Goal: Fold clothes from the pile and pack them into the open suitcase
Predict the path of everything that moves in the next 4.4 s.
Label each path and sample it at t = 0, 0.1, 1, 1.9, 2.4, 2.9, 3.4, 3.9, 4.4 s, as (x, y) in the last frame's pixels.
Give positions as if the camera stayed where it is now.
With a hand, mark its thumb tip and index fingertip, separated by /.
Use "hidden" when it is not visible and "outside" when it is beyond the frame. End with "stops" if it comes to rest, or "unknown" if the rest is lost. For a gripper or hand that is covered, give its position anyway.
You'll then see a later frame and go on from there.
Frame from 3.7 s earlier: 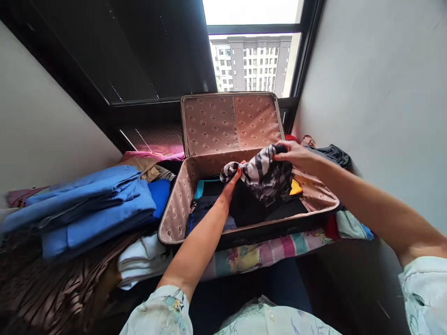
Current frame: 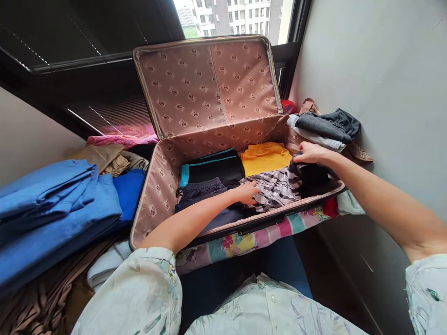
black and white patterned garment: (281, 185) (279, 188) (262, 186) (283, 182) (282, 180) (272, 191) (270, 192) (252, 163) (243, 158)
left hand: (255, 203)/(260, 194) (260, 196)/(262, 191) (237, 185)/(243, 176) (263, 200)/(272, 186) (257, 174)/(263, 176) (257, 178)/(261, 177) (271, 168)/(271, 168) (250, 118)/(238, 115) (204, 90)/(189, 79)

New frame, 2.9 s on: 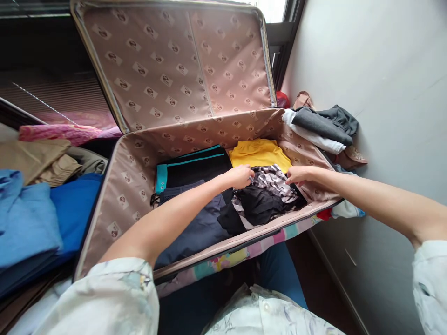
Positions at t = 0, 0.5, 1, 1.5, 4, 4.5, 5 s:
black and white patterned garment: (265, 195) (264, 197) (254, 180) (248, 189) (260, 197) stops
dark grey folded garment: (325, 124) (325, 124) (325, 124) (325, 124) hidden (347, 64) (302, 108)
left hand: (250, 181)/(254, 179) (266, 170)/(265, 170) (254, 118)/(231, 109) (163, 55)/(127, 26) (229, 223)/(233, 215) (222, 219)/(227, 209) (219, 223)/(223, 213)
right hand: (288, 187)/(290, 183) (287, 180)/(279, 178) (316, 165)/(304, 148) (320, 137)/(307, 142) unknown

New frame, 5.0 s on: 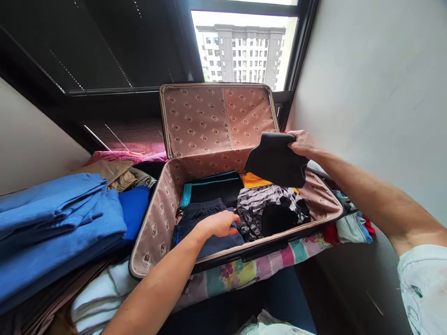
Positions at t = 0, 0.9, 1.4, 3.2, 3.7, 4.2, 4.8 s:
dark grey folded garment: (299, 144) (268, 176) (269, 178) (272, 175) stops
light grey folded garment: (316, 168) (316, 168) (316, 168) (285, 212) hidden hidden (284, 218)
left hand: (234, 232)/(238, 225) (236, 238)/(238, 229) (236, 238)/(238, 231) (236, 238)/(240, 229) (236, 243)/(241, 234) (276, 176)/(272, 163) (280, 179)/(280, 174)

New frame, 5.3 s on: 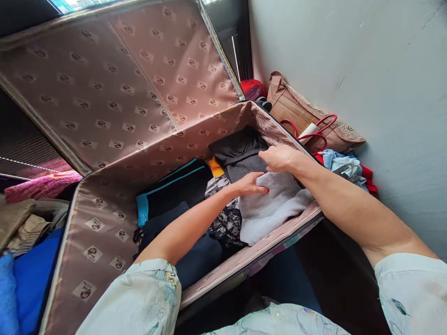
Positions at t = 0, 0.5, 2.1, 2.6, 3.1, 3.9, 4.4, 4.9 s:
dark grey folded garment: (240, 154) (240, 154) hidden (225, 130) (217, 172) (218, 172) (212, 173) (214, 181)
left hand: (273, 194)/(271, 183) (257, 179)/(253, 175) unknown
right hand: (268, 169)/(263, 160) (261, 151)/(261, 145) (271, 188)/(263, 190) (271, 190)/(264, 188) (262, 195)/(254, 185) (264, 194)/(254, 185) (236, 168)/(233, 163) unknown

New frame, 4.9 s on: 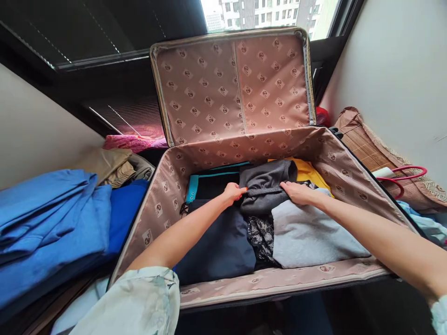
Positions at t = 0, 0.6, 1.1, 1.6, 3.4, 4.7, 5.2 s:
dark grey folded garment: (265, 186) (270, 183) (294, 166) (294, 148) (297, 170) stops
left hand: (250, 187)/(239, 184) (265, 186)/(263, 175) (269, 169)/(271, 162) (285, 162)/(297, 151) (255, 229)/(259, 227) unknown

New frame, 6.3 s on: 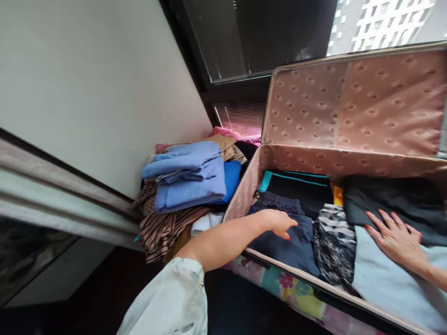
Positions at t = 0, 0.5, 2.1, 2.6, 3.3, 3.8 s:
light blue folded garment: (183, 161) (183, 161) (212, 140) (197, 159) (201, 155) (200, 156)
left hand: (288, 241)/(295, 226) (297, 232)/(300, 222) (265, 228)/(267, 220) (262, 229)/(264, 224) (261, 228)/(264, 223) unknown
right hand: (368, 228)/(365, 207) (334, 205)/(333, 195) (223, 128)/(228, 121) (181, 186)/(186, 163) (195, 178)/(191, 156) (197, 174)/(190, 157)

